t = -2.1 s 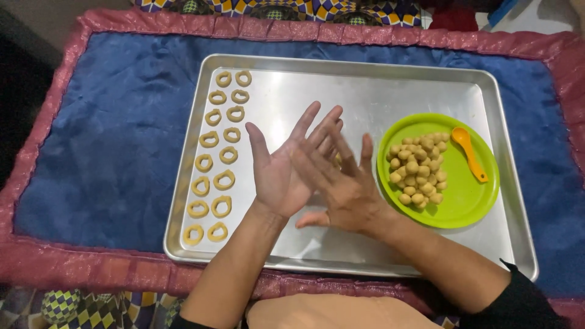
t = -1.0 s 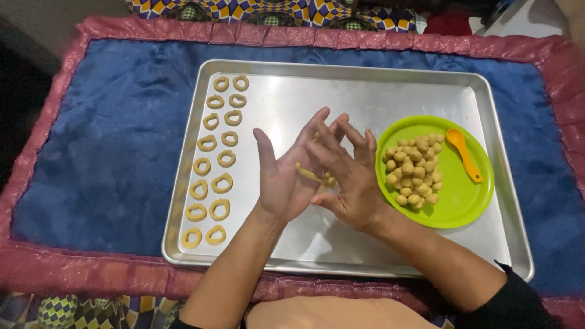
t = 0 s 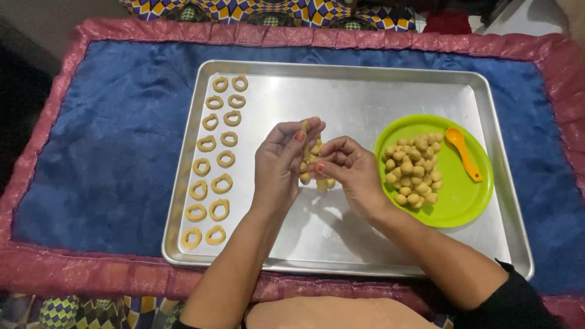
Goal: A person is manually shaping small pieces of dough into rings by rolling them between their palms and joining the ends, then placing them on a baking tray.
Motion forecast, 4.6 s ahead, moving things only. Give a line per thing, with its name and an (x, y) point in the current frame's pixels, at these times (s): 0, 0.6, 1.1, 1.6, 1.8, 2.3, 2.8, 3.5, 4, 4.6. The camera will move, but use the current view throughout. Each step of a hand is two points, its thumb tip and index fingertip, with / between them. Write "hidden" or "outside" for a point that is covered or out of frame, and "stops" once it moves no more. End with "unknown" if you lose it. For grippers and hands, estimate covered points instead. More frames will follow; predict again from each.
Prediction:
small yellow dough piece: (307, 146) (310, 144) (331, 151) (330, 151) (326, 152) (268, 102) (254, 78) (248, 77) (248, 80) (255, 76)
left hand: (306, 131)/(306, 127) (303, 131)/(304, 126) (320, 147)/(315, 137) (325, 153)/(325, 144) (324, 154)/(324, 145) (267, 102)/(261, 95) (254, 84)/(253, 81) (246, 82)/(252, 77) (249, 86)/(252, 78) (249, 78)/(251, 76)
right hand: (315, 163)/(322, 151) (316, 157)/(323, 147) (343, 138)/(345, 128) (330, 142)/(331, 135) (324, 142)/(327, 135) (268, 93)/(269, 87) (263, 79)/(261, 78) (264, 80)/(261, 78) (261, 72)/(263, 79) (273, 82)/(267, 81)

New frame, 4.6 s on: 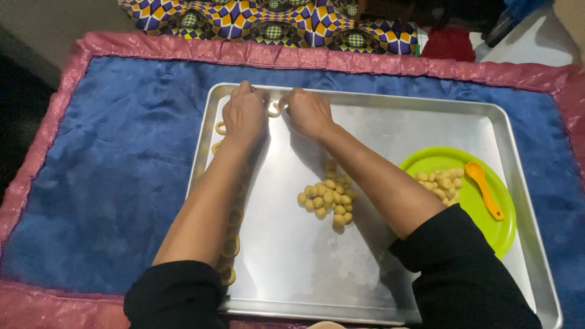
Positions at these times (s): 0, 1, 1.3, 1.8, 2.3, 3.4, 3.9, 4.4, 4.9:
small yellow dough piece: hidden hidden hidden (338, 163) (330, 180) hidden (326, 230) (331, 222) (336, 213)
left hand: (263, 106)/(265, 104) (273, 107)/(277, 104) (271, 107)/(273, 103) (267, 97)/(269, 89) (310, 129)/(326, 112) (272, 180)/(321, 139) (269, 181)/(330, 138) (270, 176)/(341, 136) (271, 175)/(342, 140)
right hand: (288, 111)/(282, 108) (327, 145)/(321, 144) (337, 155)/(332, 151) (334, 169)/(332, 164) (330, 173)/(325, 165) (321, 307)/(315, 223) (323, 310)/(315, 232) (325, 292)/(319, 216) (325, 277)/(326, 195)

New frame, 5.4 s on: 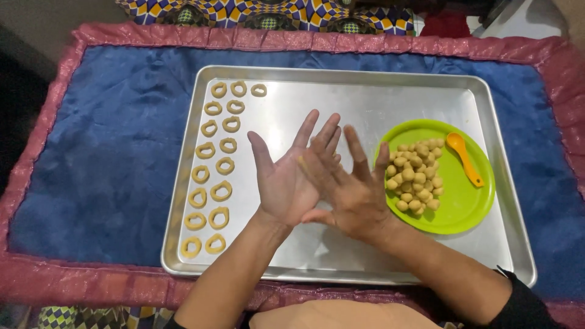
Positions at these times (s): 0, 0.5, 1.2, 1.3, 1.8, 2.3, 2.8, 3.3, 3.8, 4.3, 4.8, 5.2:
small yellow dough piece: (305, 164) (303, 166) (299, 170) (315, 176) (294, 187) (292, 183) (292, 188) (310, 183) (321, 179) (332, 175) (317, 150) (331, 153)
left hand: (245, 136)/(317, 108) (243, 136)/(321, 108) (243, 136)/(320, 108) (245, 135)/(325, 108) (245, 137)/(325, 106) (244, 136)/(324, 107) (247, 137)/(326, 108) (246, 137)/(333, 109) (270, 143)/(350, 121) (334, 150)/(347, 141) (319, 143)/(319, 124) (319, 144)/(317, 137)
right hand: (297, 223)/(305, 153) (303, 249)/(296, 170) (297, 241)/(296, 163) (315, 221)/(322, 135) (296, 264)/(285, 189) (297, 258)/(286, 183) (296, 264)/(284, 190) (302, 230)/(310, 146) (314, 207)/(312, 163) (344, 155)/(344, 150) (316, 175)/(325, 161) (345, 152)/(348, 142)

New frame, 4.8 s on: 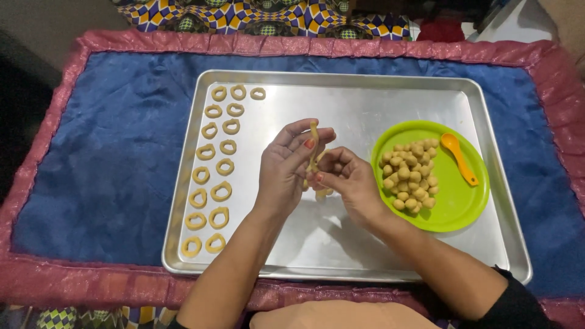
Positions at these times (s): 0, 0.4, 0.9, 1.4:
small yellow dough piece: (314, 149) (328, 152) (336, 160) (278, 121)
left hand: (316, 140)/(316, 123) (316, 142)/(315, 136) (334, 163)/(333, 155) (275, 122)/(271, 102)
right hand: (314, 174)/(322, 160) (342, 151)/(345, 142) (339, 151)/(338, 147) (280, 112)/(279, 104)

